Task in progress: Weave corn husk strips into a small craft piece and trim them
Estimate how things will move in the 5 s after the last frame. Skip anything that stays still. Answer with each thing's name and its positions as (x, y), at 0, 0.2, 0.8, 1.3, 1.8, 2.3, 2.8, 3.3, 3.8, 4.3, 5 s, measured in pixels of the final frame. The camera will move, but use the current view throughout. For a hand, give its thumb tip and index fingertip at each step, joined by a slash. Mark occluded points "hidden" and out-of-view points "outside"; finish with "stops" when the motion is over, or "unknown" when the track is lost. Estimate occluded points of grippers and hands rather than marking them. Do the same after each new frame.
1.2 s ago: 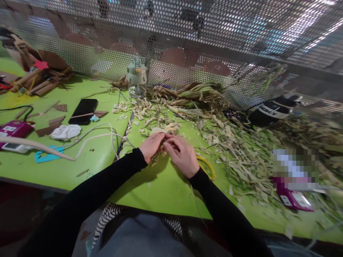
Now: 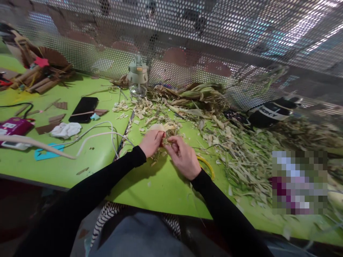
pale corn husk craft piece: (163, 131) (166, 134) (174, 142) (176, 116) (166, 127) (166, 122) (188, 164) (166, 120) (172, 123) (181, 130) (172, 137)
left hand: (164, 131)/(166, 140) (162, 138)/(163, 143) (177, 147)/(172, 154) (169, 124)/(166, 134) (168, 129)/(171, 135) (161, 126)/(165, 130) (176, 174)/(177, 180) (158, 115)/(156, 119) (169, 125)/(166, 132) (176, 137)/(173, 144) (169, 144)/(170, 151)
right hand: (167, 145)/(167, 143) (169, 147)/(165, 147) (179, 141)/(176, 142) (169, 149)/(169, 152) (180, 145)/(181, 151) (174, 142)/(177, 150) (192, 137)/(193, 143) (187, 140)/(187, 144) (174, 140)/(168, 134) (177, 140)/(173, 142) (172, 142)/(172, 144)

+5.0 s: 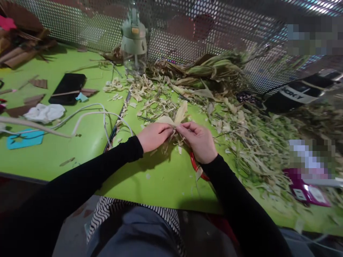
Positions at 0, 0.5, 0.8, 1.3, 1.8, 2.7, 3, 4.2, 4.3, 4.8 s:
pale corn husk craft piece: (177, 121) (178, 127) (178, 138) (179, 131) (181, 130) (178, 130) (178, 133) (180, 126) (179, 126) (177, 135)
left hand: (173, 130)/(173, 138) (179, 131)/(176, 133) (183, 131)/(176, 132) (183, 140)/(171, 127) (178, 142)/(173, 130) (178, 138)/(171, 132) (178, 140)/(172, 135) (181, 138)/(174, 136) (178, 135)/(172, 133) (179, 141)/(173, 140)
right hand: (176, 127)/(177, 130) (177, 129)/(178, 133) (174, 135)/(173, 138) (177, 137)/(172, 137) (178, 138)/(177, 134) (175, 140)/(180, 143) (177, 139)/(179, 142) (174, 143)/(179, 151) (175, 141)/(179, 150) (181, 140)/(184, 147)

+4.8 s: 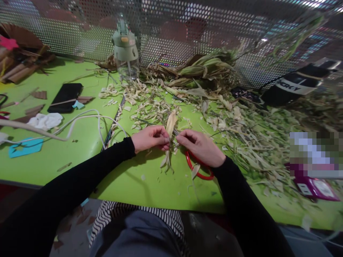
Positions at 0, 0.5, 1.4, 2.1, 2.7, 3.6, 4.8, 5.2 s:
pale corn husk craft piece: (170, 134) (171, 135) (170, 134) (170, 134) (172, 130) (170, 130) (172, 131) (171, 144)
left hand: (172, 141)/(167, 139) (173, 144)/(168, 142) (173, 143)/(167, 139) (171, 141)/(168, 135) (170, 138)/(176, 134) (168, 131)/(164, 131) (172, 132)/(167, 134) (177, 143)/(171, 143)
right hand: (174, 139)/(178, 146) (181, 132)/(182, 127) (172, 141)/(172, 144) (171, 141)/(171, 138) (172, 138)/(168, 139) (173, 141)/(174, 146) (174, 137)/(174, 143) (175, 137)/(174, 135)

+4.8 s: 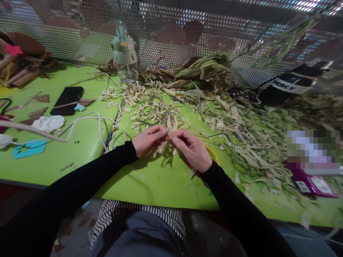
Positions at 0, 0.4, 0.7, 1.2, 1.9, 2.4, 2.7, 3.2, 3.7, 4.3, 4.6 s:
pale corn husk craft piece: (170, 131) (169, 143) (171, 130) (171, 133) (172, 139) (169, 134) (169, 133) (169, 134) (173, 133) (171, 123) (161, 114)
scissors with red and yellow handles: (208, 152) (208, 152) (208, 152) (208, 152) (208, 152) (208, 152) (208, 152) (208, 152) (208, 152) (208, 152) (194, 150)
left hand: (170, 131)/(165, 134) (175, 142)/(169, 142) (173, 134)/(168, 135) (169, 138)/(172, 136) (172, 138)/(172, 136) (170, 134)/(166, 134) (166, 126)/(163, 126) (170, 129)/(165, 129) (171, 127)/(171, 141) (173, 131)/(167, 130) (167, 121)/(164, 121)
right hand: (172, 136)/(172, 142) (173, 136)/(172, 134) (169, 138)/(169, 137) (172, 136)/(174, 140) (171, 135)/(171, 141) (170, 139)/(171, 141) (163, 154)/(165, 157) (170, 137)/(171, 145) (181, 131)/(179, 139) (198, 125)/(201, 131) (199, 160)/(201, 154)

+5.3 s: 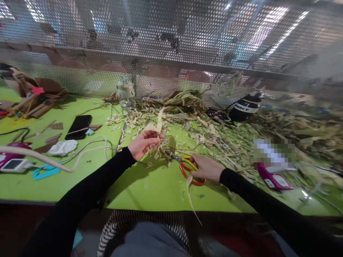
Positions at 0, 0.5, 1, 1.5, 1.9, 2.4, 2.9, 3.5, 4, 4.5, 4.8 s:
pale corn husk craft piece: (158, 131) (152, 128) (152, 127) (151, 125) (150, 126) (152, 127) (150, 129) (151, 130) (154, 132) (156, 133) (155, 135)
scissors with red and yellow handles: (185, 163) (202, 156) (199, 135) (186, 149) (178, 157) (173, 158) (171, 159) (173, 162) (173, 161) (174, 163) (177, 160)
left hand: (160, 140)/(159, 134) (157, 136)/(159, 131) (158, 135)/(158, 130) (157, 134)/(157, 128) (158, 136)/(158, 129) (160, 137)/(158, 134) (160, 138)/(161, 136) (162, 142)/(164, 137) (165, 142)/(164, 144) (166, 144)/(164, 148) (166, 145)/(166, 144)
right hand: (191, 171)/(193, 166) (198, 168)/(203, 162) (193, 141)/(202, 133) (187, 155)/(183, 159) (183, 160)/(175, 167) (175, 163)/(168, 166) (172, 164)/(166, 167) (183, 166)/(167, 171) (171, 169)/(169, 167) (178, 169)/(170, 173) (180, 165)/(173, 170)

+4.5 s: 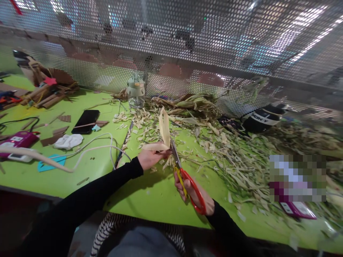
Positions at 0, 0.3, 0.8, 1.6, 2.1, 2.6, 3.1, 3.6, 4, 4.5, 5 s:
pale corn husk craft piece: (165, 138) (163, 139) (161, 151) (161, 146) (160, 136) (165, 145) (170, 148) (169, 145) (168, 150) (171, 151) (172, 151)
scissors with red and yellow handles: (182, 173) (186, 172) (193, 173) (183, 158) (173, 173) (188, 149) (187, 146) (188, 146) (188, 147) stops
left hand: (175, 151)/(172, 155) (175, 152)/(174, 151) (174, 162)/(173, 163) (168, 149)/(170, 155) (164, 137)/(169, 140) (167, 141)/(172, 149) (171, 148)/(172, 159) (171, 145)/(170, 155) (171, 146)/(172, 156) (174, 150)/(175, 158) (174, 151)/(167, 163)
right hand: (185, 181)/(175, 181) (188, 177)/(179, 179) (182, 175)/(190, 177) (177, 160)/(184, 163) (162, 177)/(171, 173) (172, 152)/(181, 149) (173, 146)/(180, 146) (172, 147)/(179, 147) (174, 147)/(180, 148) (175, 147)/(181, 149) (171, 150)/(181, 149)

